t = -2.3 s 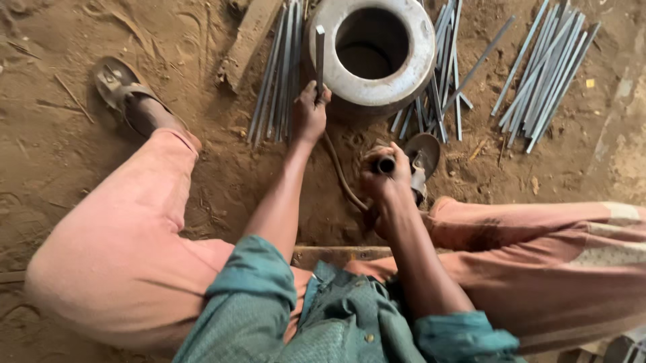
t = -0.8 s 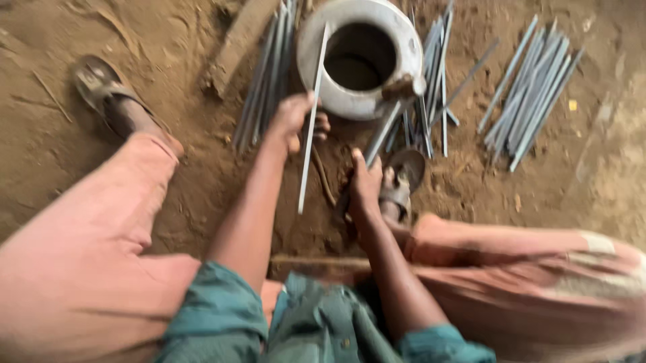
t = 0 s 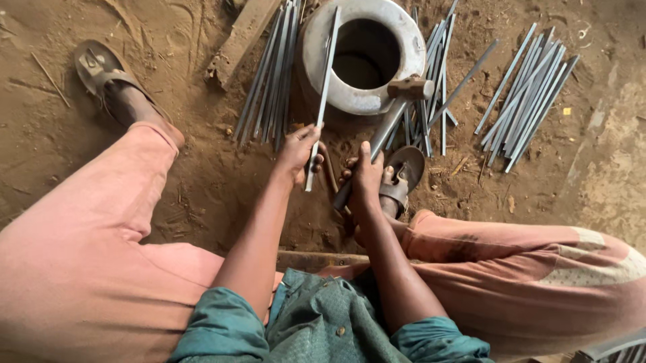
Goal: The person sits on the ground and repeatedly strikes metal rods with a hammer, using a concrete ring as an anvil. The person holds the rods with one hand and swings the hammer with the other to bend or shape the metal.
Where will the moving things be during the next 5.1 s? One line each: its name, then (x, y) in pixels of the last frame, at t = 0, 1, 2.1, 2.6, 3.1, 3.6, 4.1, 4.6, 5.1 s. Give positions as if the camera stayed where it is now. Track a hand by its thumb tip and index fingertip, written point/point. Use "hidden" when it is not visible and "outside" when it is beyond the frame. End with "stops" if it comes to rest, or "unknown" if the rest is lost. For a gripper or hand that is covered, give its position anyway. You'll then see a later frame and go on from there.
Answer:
thin square metal rod: (324, 97) (320, 63) (315, 70) (320, 68) (324, 71) (324, 70) (327, 68) stops
hammer with steel pipe handle: (383, 135) (459, 64) outside (407, 57) outside (429, 39) (393, 47) outside (406, 53)
left hand: (318, 129)/(323, 127) (294, 98)/(285, 106) (288, 106)/(280, 115) (296, 103)/(290, 118) (300, 108)/(295, 124) (296, 108)/(293, 123) (301, 107)/(297, 119) (305, 107)/(300, 123) (310, 100)/(304, 115)
right hand: (366, 143)/(365, 150) (427, 82)/(423, 95) outside/(438, 6) (399, 75)/(396, 87) (498, 2)/outside (418, 42)/(409, 55) (384, 63)/(388, 72) (472, 11)/(455, 11) (405, 53)/(394, 70)

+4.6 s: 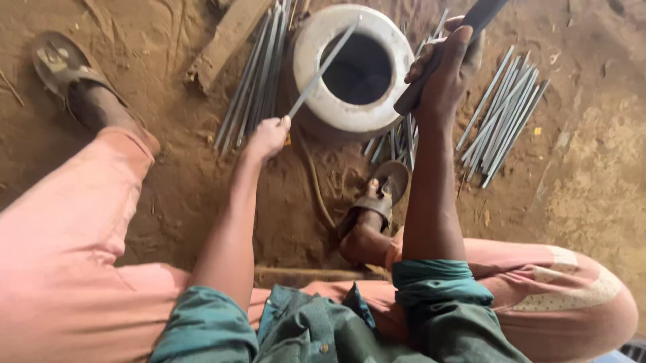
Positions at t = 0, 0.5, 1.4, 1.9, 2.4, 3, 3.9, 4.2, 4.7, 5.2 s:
thin square metal rod: (317, 77) (315, 74) (321, 78) (339, 88) (348, 80) (356, 71) (356, 70) (363, 63) (368, 56) (364, 63)
hammer with steel pipe handle: (474, 20) (393, 67) (383, 68) (394, 68) (398, 87) stops
left hand: (289, 114)/(284, 131) (295, 108)/(288, 122) (293, 116)/(293, 133) (330, 122)/(341, 121) (338, 98)/(352, 100) (342, 85)/(367, 102) (344, 84)/(360, 94) (360, 85)/(375, 95) (368, 80)/(385, 93) (368, 89)/(380, 102)
right hand: (462, 36)/(445, 33) (393, 68)/(381, 84) (377, 73)/(367, 89) (405, 62)/(382, 66) (413, 82)/(387, 81) (408, 81)/(382, 80) (406, 82)/(380, 79) (407, 86)/(382, 81) (402, 82)/(380, 88) (407, 84)/(382, 82)

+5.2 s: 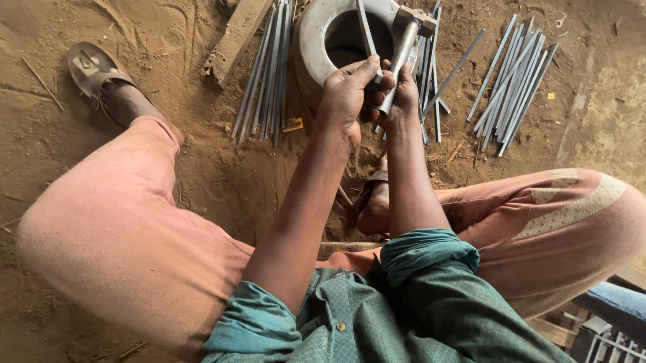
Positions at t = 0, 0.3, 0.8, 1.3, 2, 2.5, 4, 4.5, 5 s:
thin square metal rod: (366, 32) (360, 46) (348, 51) (350, 57) (349, 59) (353, 57) (336, 81) (340, 85) (332, 77)
hammer with steel pipe handle: (400, 58) (399, 61) (397, 82) (470, 43) (427, 56) (471, 32) (367, 67) (411, 54) (406, 77)
left hand: (373, 58)/(386, 69) (367, 86)/(373, 94) (350, 96)/(341, 105) (348, 92)/(354, 115) (348, 88)/(352, 113) (341, 102)/(344, 127) (322, 130)/(324, 154) (322, 138)/(319, 167) (320, 129)/(321, 157)
right hand: (411, 59)/(386, 58) (411, 55)/(385, 54) (403, 78)/(380, 85) (439, 72)/(440, 63) (402, 90)/(397, 94) (437, 71)/(422, 79) (366, 94)/(367, 103) (402, 66)/(395, 81) (399, 88)/(391, 107)

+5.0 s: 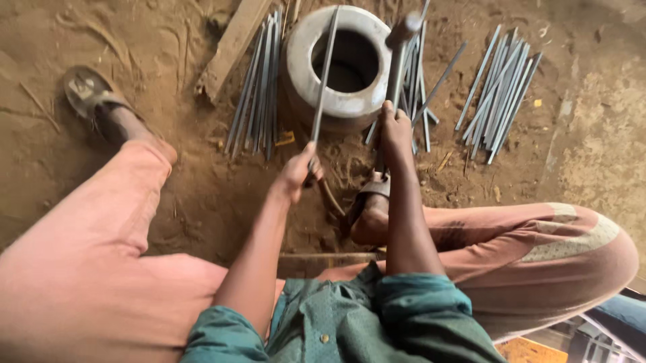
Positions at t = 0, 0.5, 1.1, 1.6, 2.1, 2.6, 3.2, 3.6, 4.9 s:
thin square metal rod: (322, 91) (337, 71) (343, 67) (343, 73) (338, 80) (337, 78) (334, 82) (327, 87) (341, 86)
hammer with steel pipe handle: (394, 89) (391, 95) (390, 94) (390, 92) (399, 100) (404, 59) (388, 90) (380, 100) (548, 129)
left hand: (312, 141)/(314, 168) (329, 115)/(341, 140) (335, 100)/(355, 130) (337, 106)/(354, 138) (341, 129)/(349, 157) (338, 124)/(344, 146) (332, 120)/(337, 136) (325, 127)/(325, 143) (310, 57)/(297, 29)
right hand: (388, 100)/(381, 118) (386, 105)/(379, 120) (385, 104)/(374, 116) (385, 104)/(373, 115) (392, 100)/(382, 112) (387, 79)/(383, 82) (383, 100)/(383, 109) (371, 109)/(368, 121) (571, 153)/(537, 148)

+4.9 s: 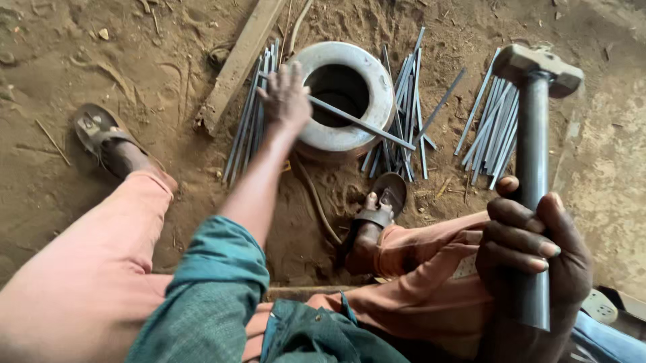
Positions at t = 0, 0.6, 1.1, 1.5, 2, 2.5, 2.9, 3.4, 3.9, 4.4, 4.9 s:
thin square metal rod: (338, 112) (325, 128) (316, 114) (322, 112) (334, 117) (327, 119) (331, 116) (330, 118) (334, 119) (333, 120) (323, 125)
hammer with steel pipe handle: (533, 171) (497, 161) (488, 152) (505, 155) (508, 154) (490, 156) (416, 165) (385, 159) (451, 29) (373, 110) (404, 130)
left hand: (308, 86)/(295, 59) (276, 164)/(271, 163) (308, 172)/(315, 180) (319, 160)/(330, 169) (335, 168)/(343, 177) (321, 178)/(328, 184) (327, 164)/(340, 173) (325, 168)/(329, 184) (328, 171)/(334, 185) (329, 171)/(333, 179) (296, 187)/(308, 198)
right hand: (558, 197)/(521, 191) (529, 178)/(489, 175) (516, 153)/(491, 169) (524, 157)/(501, 171) (514, 160)/(504, 167) (519, 172)/(478, 170) (413, 181)/(403, 180) (386, 162)/(377, 167) (436, 35)/(443, 12) (373, 122)/(365, 131) (414, 121)/(403, 131)

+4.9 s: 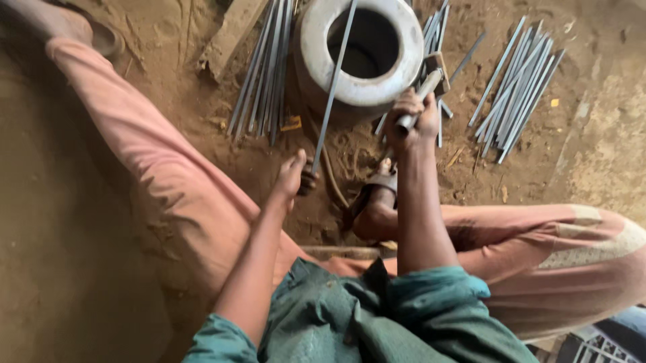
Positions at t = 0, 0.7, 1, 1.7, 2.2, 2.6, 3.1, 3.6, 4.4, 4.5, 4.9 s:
thin square metal rod: (334, 85) (360, 63) (362, 42) (349, 55) (344, 61) (330, 51) (351, 62) (368, 76) (357, 61) (351, 68) (350, 67)
hammer with steel pipe handle: (421, 96) (454, 58) (470, 52) (491, 45) (537, 32) (418, 71) (415, 86) (408, 89) (416, 88) (422, 79) (462, 48)
left hand: (302, 149)/(313, 163) (345, 100)/(363, 126) (364, 73)/(375, 101) (340, 116)/(333, 121) (336, 107)/(326, 114) (332, 102)/(329, 109) (347, 103)/(353, 117) (378, 114)/(384, 130) (349, 116)/(350, 117) (341, 118)/(339, 118) (347, 111)/(340, 118)
right hand: (432, 87)/(421, 96) (480, 53)/(457, 56) (501, 45)/(469, 45) (522, 45)/(488, 43) (486, 63)/(486, 39) (399, 94)/(395, 104) (397, 112)/(398, 118) (391, 106)/(390, 112) (412, 80)/(403, 92) (409, 82)/(406, 90) (425, 74)/(436, 57)

